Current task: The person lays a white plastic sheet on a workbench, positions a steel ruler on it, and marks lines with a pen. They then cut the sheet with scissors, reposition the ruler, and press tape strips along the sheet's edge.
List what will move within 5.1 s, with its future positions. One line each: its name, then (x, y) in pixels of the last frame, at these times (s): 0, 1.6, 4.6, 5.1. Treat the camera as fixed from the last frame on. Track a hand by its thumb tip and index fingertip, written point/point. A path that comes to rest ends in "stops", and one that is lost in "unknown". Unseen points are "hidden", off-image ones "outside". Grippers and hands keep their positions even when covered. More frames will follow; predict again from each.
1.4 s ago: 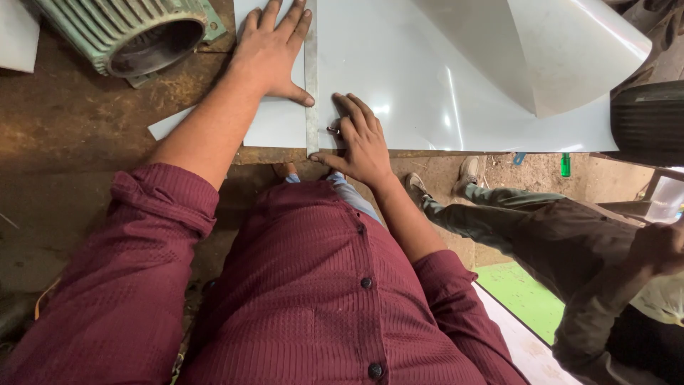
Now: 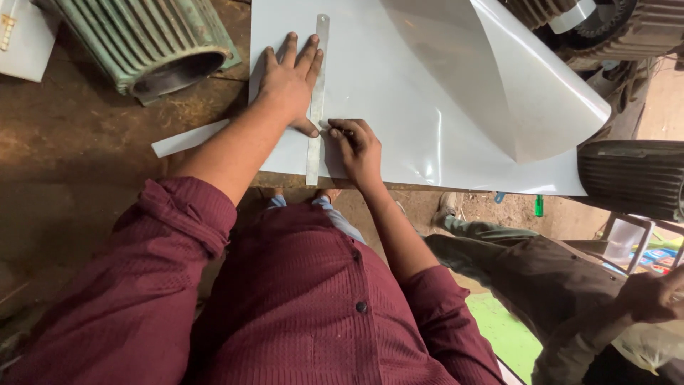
steel ruler: (317, 99) (315, 106) (318, 50) (320, 52)
red and black pen: (343, 130) (357, 88) (356, 111) (334, 102)
left hand: (312, 138)/(320, 48) (308, 143)/(313, 56) (321, 80)/(297, 22) (319, 86)/(302, 21)
right hand: (335, 131)/(334, 121) (352, 91)/(353, 76) (360, 115)/(356, 103) (333, 110)/(330, 86)

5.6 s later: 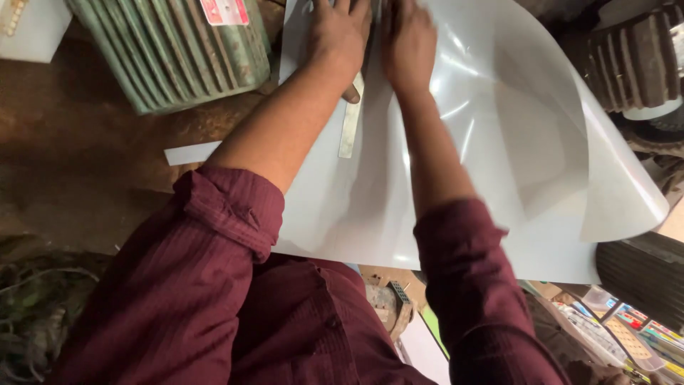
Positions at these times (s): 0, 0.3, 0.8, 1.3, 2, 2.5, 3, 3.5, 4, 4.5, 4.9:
steel ruler: (358, 75) (354, 68) (323, 43) stops
red and black pen: (387, 16) (396, 152) (408, 172) (392, 186) (380, 201) (379, 200) (380, 198) (434, 125) (479, 29) (469, 75) (405, 216)
small white plastic strip: (195, 153) (195, 153) (235, 155) (313, 134) (412, 51) (422, 10) (426, 11) (430, 10) (430, 17) (425, 15) (384, 153)
left hand: (345, 104)/(363, 8) (332, 95)/outside (232, 164)/(225, 148) (293, 147)/(299, 134) (389, 72)/(408, 39) (410, 37)/(417, 0) (410, 38)/(420, 0) (403, 33)/outside (414, 31)/(456, 5) (409, 32)/(452, 5) (364, 169)/(375, 142)
right hand: outside (390, 153)/(392, 133) (412, 178)/(409, 161) (389, 190)/(384, 173) (377, 206)/(370, 190) (377, 202)/(369, 186) (378, 201)/(369, 186) (446, 123)/(434, 114) (482, 16)/(476, 7) (471, 64)/(467, 59) (401, 214)/(400, 206)

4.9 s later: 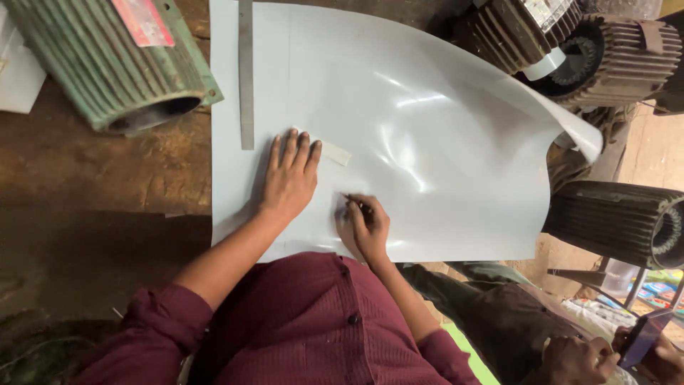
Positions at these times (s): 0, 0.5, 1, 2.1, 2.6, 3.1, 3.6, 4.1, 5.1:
red and black pen: (359, 205) (357, 169) (355, 170) (361, 135) (362, 138) (358, 195) (357, 179) (363, 178) (359, 200)
small white plastic strip: (324, 150) (324, 127) (322, 124) (330, 124) (327, 124) (328, 105) (313, 203) (308, 191) (314, 203)
left hand: (312, 169)/(316, 143) (318, 151)/(316, 120) (318, 150)/(313, 116) (322, 143)/(348, 118) (323, 145)/(345, 117) (317, 120)/(333, 93) (292, 220)/(302, 195) (306, 217)/(302, 185) (306, 224)/(305, 189)
right hand: (354, 205)/(352, 197) (353, 168)/(348, 162) (350, 168)/(346, 163) (358, 129)/(357, 120) (356, 133)/(356, 125) (353, 195)/(350, 187) (353, 181)/(348, 175) (361, 180)/(357, 172) (358, 203)/(357, 192)

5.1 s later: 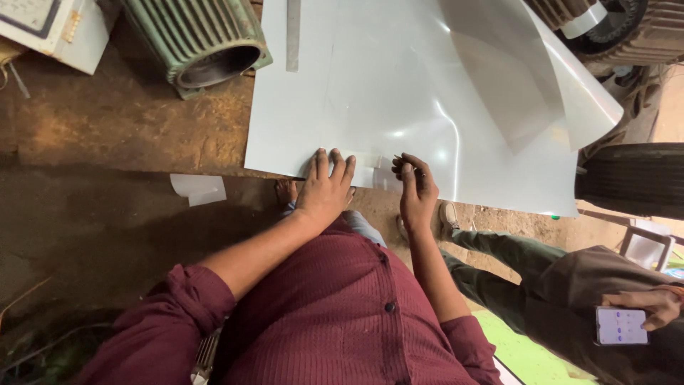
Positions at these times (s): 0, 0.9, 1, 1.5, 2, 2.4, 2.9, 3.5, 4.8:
steel ruler: (293, 19) (293, 19) (293, 19) (293, 19) outside (368, 110) (423, 131) (427, 134) (416, 128)
red and black pen: (406, 163) (397, 169) (395, 172) (409, 166) (410, 146) (406, 147) (401, 157) (401, 158) (407, 165)
small white plastic strip: (358, 171) (358, 172) (357, 174) (305, 151) (243, 125) stops
left hand: (351, 192)/(350, 156) (356, 189)/(374, 158) (358, 189)/(376, 157) (317, 165)/(318, 130) (326, 92)/(308, 51) (338, 141)/(333, 105) (376, 147)/(375, 86) (368, 151)/(379, 85) (368, 154)/(380, 84)
right hand: (406, 165)/(403, 155) (392, 169)/(390, 163) (391, 171)/(390, 167) (405, 166)/(404, 158) (411, 148)/(414, 144) (404, 152)/(410, 149) (377, 184)/(406, 157) (377, 186)/(406, 156) (393, 178)/(408, 161)

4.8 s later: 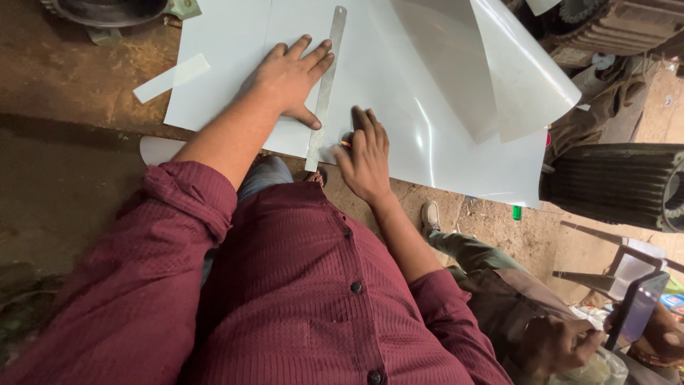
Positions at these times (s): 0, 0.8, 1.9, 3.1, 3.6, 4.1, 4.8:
steel ruler: (326, 88) (321, 90) (321, 83) outside outside (339, 14) (338, 21)
red and black pen: (347, 142) (328, 169) (361, 52) (320, 122) (318, 121) stops
left hand: (312, 129)/(328, 53) (317, 135)/(333, 56) (315, 137)/(329, 61) (329, 61)/outside unknown
right hand: (328, 154)/(351, 139) (330, 180)/(325, 171) (351, 49)/(365, 35) (319, 123)/(330, 126) (317, 123)/(329, 128) (317, 128)/(328, 129) (316, 129)/(327, 131)

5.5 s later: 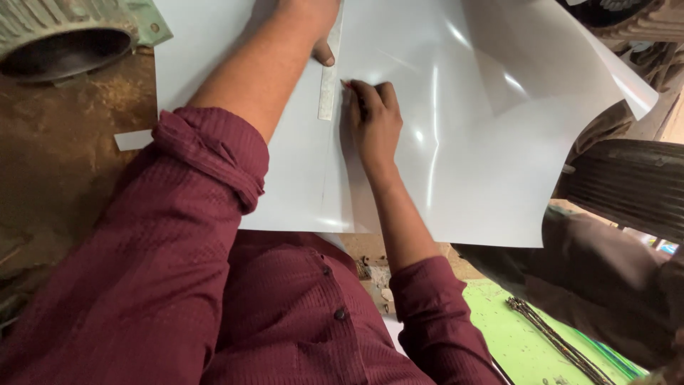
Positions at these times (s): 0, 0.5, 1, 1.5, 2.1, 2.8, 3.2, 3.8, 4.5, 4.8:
large white plastic sheet: (385, 107) (385, 107) (385, 107) (385, 107) (385, 107) (380, 104) (379, 110) (387, 90) (377, 77) (381, 92)
steel ruler: hidden hidden (340, 38) (296, 16) (302, 36) stops
red and black pen: (353, 89) (349, 74) outside (363, 188) (272, 164) (276, 221) (312, 212) (344, 171) hidden hidden
metal scissors: hidden hidden hidden hidden hidden hidden hidden (415, 204) (379, 203) (364, 203)
right hand: (354, 95)/(355, 85) (348, 70)/(346, 51) outside (359, 186)/(361, 176) (378, 248)/(375, 245) (409, 148)/(417, 127) (406, 173)/(416, 153) (426, 199)/(422, 184) (368, 190)/(370, 175) (371, 199)/(378, 178)

